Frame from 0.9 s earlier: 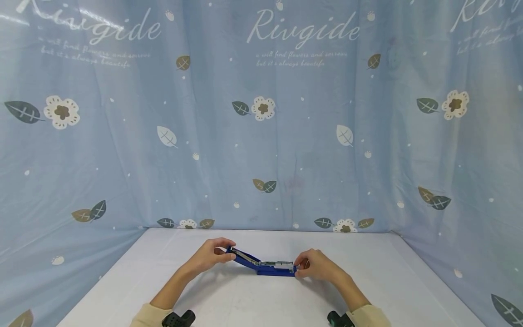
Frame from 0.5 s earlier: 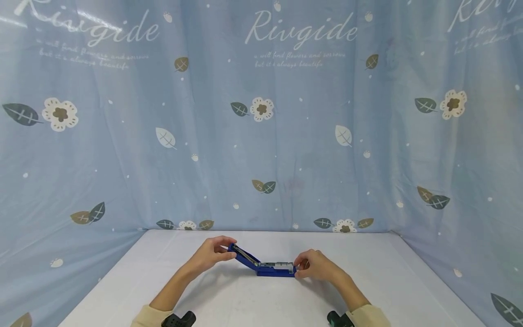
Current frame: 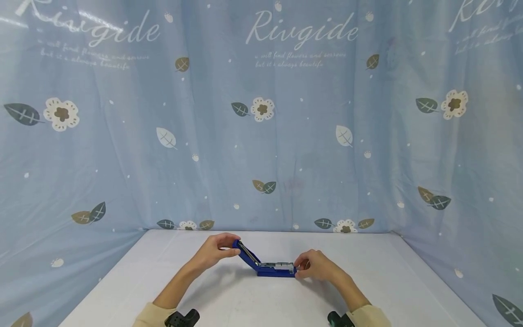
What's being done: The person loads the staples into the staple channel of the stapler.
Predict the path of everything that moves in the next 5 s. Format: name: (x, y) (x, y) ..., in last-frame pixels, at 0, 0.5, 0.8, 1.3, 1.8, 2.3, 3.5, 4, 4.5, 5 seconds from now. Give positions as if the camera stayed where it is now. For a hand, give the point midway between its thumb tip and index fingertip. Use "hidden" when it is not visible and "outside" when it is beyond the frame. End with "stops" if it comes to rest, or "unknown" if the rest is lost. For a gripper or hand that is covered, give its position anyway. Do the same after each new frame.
blue stapler: (266, 267) (267, 267) (268, 266) (270, 266) (271, 266) (274, 265) (278, 266) stops
left hand: (237, 248) (241, 245) (247, 243) (256, 242) (263, 242) (274, 246) (289, 258) stops

